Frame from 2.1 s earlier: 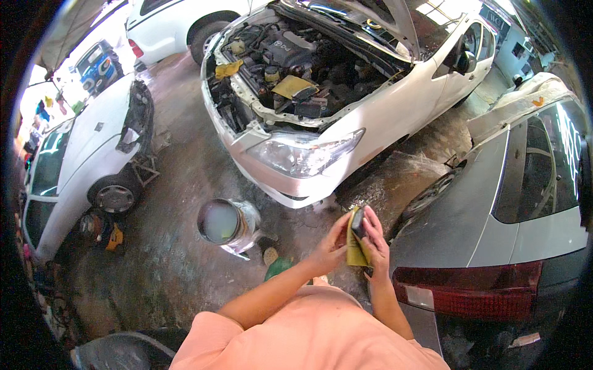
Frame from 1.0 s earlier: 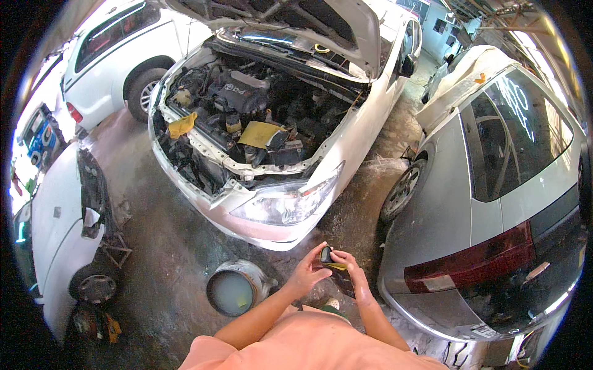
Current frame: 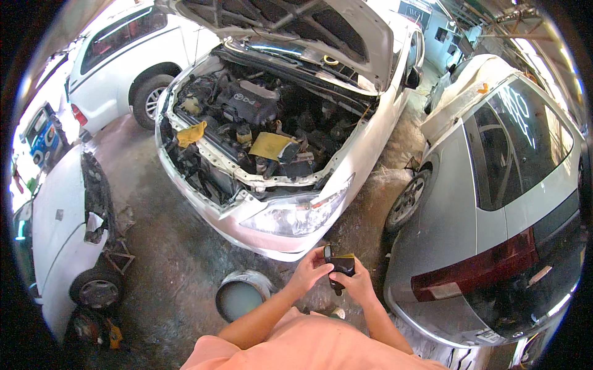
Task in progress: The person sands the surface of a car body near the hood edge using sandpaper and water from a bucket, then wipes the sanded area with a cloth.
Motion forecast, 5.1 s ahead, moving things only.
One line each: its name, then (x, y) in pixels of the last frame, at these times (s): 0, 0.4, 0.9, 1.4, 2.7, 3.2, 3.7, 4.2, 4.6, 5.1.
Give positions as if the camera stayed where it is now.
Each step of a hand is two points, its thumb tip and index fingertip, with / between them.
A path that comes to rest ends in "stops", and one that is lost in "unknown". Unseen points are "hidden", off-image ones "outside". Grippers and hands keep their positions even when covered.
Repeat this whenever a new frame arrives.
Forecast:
sanding block wrapped in sandpaper: (340, 266) (357, 257) (350, 262) (393, 348) (382, 333) (387, 324) (395, 258) (411, 204) (398, 146) (391, 123)
yellow-green cloth: (250, 312) (250, 312) (250, 312) hidden (240, 312) (237, 313) (334, 242) (424, 142) (421, 104) (410, 104)
left hand: (332, 267)/(327, 249) (348, 276)/(342, 245) (344, 283)/(335, 248) (258, 316)/(249, 315) (234, 310)/(242, 311) (222, 311)/(230, 308) (298, 243)/(308, 244) (408, 145)/(404, 141) (409, 107)/(411, 104) (394, 105)/(395, 105)
right hand: (330, 276)/(337, 260) (346, 268)/(356, 251) (340, 272)/(349, 254) (393, 354)/(396, 350) (379, 340)/(383, 338) (382, 325)/(388, 325) (392, 259)/(395, 262) (409, 201)/(406, 204) (398, 144)/(396, 147) (391, 122)/(390, 124)

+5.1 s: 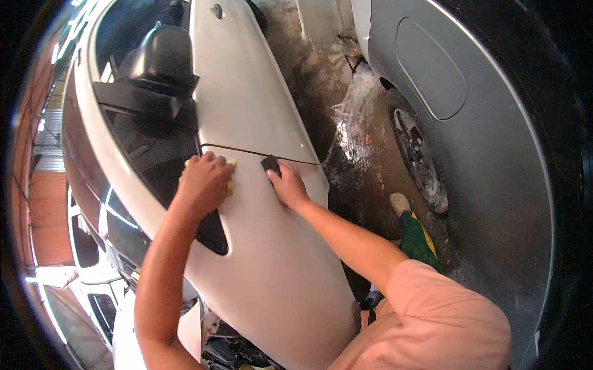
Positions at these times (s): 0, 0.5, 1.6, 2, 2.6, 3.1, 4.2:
sanding block wrapped in sandpaper: (271, 168) (275, 209) (276, 170) (273, 172) (271, 174) (275, 213) (296, 209)
yellow-green cloth: (229, 176) (228, 174) (222, 167) (222, 163) (209, 172) (217, 174) (218, 172)
left hand: (226, 185)/(226, 173) (220, 173)/(217, 171) (213, 170)/(213, 162) (213, 167)/(214, 159) (200, 177)/(201, 167) (210, 176)/(213, 167) (212, 183)/(218, 165)
right hand: (269, 174)/(272, 166) (271, 212)/(276, 197) (268, 165)/(277, 168) (266, 168)/(275, 171) (263, 169)/(271, 171) (272, 214)/(280, 199) (288, 213)/(293, 198)

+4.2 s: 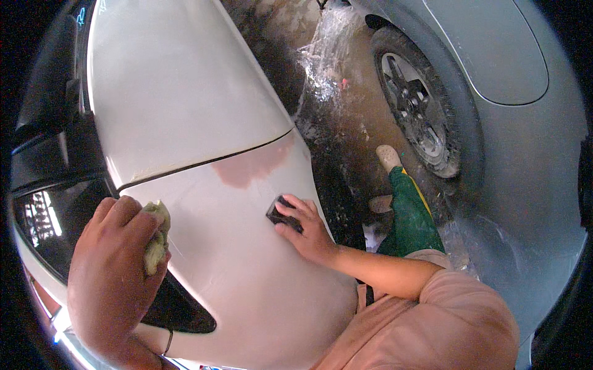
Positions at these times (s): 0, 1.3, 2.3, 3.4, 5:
sanding block wrapped in sandpaper: (284, 214) (258, 173) (253, 213) (243, 221) (248, 171)
yellow-green cloth: (156, 238) (167, 242) (174, 245) (175, 253) (163, 258)
left hand: (155, 259)/(151, 226) (164, 259)/(159, 236) (170, 257)/(165, 238) (166, 257)/(160, 242) (162, 262)/(154, 240)
right hand: (274, 223)/(276, 199) (252, 181)/(255, 162) (247, 225)/(246, 199) (238, 237)/(241, 211) (232, 173)/(240, 165)

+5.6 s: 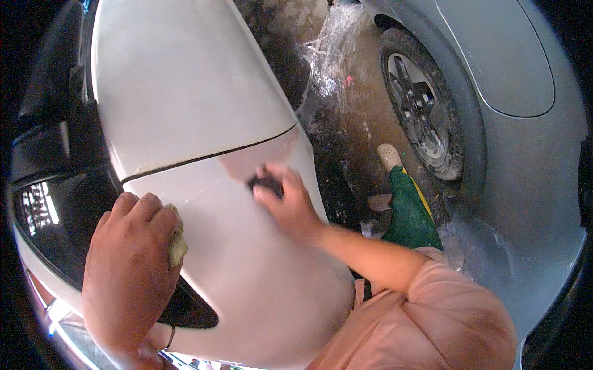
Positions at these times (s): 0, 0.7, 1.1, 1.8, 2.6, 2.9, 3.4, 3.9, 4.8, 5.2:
sanding block wrapped in sandpaper: (266, 186) (273, 164) (272, 160) (272, 160) (296, 143) (273, 163) (295, 145) (304, 132) stops
yellow-green cloth: (176, 240) (169, 237) (169, 245) (171, 244) (173, 231) (167, 204) (173, 204) (163, 201) hidden hidden
left hand: (171, 253)/(165, 231) (164, 248)/(161, 227) (159, 253)/(157, 229) (163, 251)/(158, 231) (174, 238)/(171, 212) (174, 223)/(175, 197) (177, 209)/(170, 196) (174, 211)/(168, 196) (176, 210)/(165, 200) (178, 192)/(170, 185)
right hand: (259, 200)/(264, 177) (267, 165)/(268, 154) (268, 167)/(271, 152) (267, 168)/(270, 154) (286, 147)/(289, 142) (270, 166)/(272, 151) (288, 146)/(291, 140) (298, 130)/(300, 131) stops

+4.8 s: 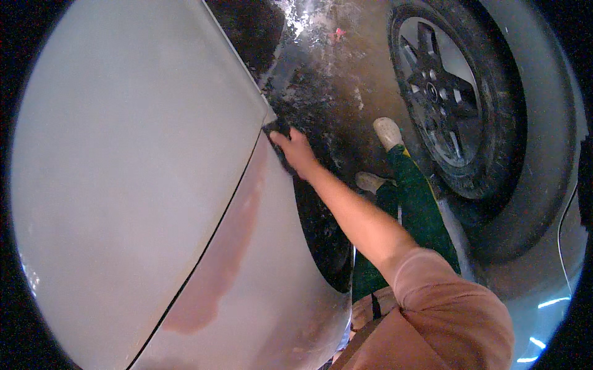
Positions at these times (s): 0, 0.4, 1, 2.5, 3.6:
sanding block wrapped in sandpaper: (279, 137) (278, 131) (281, 176) (282, 178) (289, 158)
right hand: (272, 139)/(274, 137) (273, 140)/(275, 132) (274, 175)/(274, 158) (271, 182)/(277, 173) (284, 156)/(285, 150)

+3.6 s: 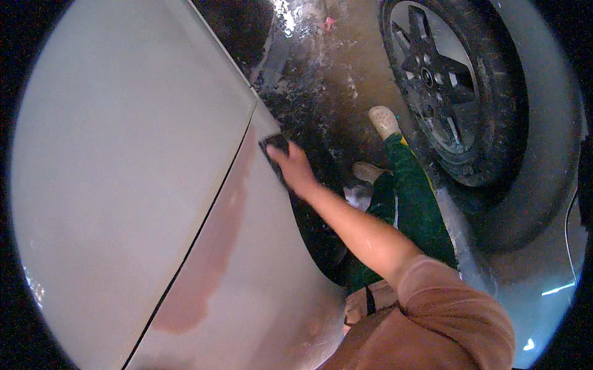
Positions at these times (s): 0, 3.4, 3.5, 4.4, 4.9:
sanding block wrapped in sandpaper: (275, 153) (287, 181) (289, 195) (266, 156) (264, 131)
right hand: (269, 151)/(271, 145) (280, 178)/(287, 166) (283, 189)/(290, 175) (259, 160)/(265, 148) (258, 136)/(257, 126)

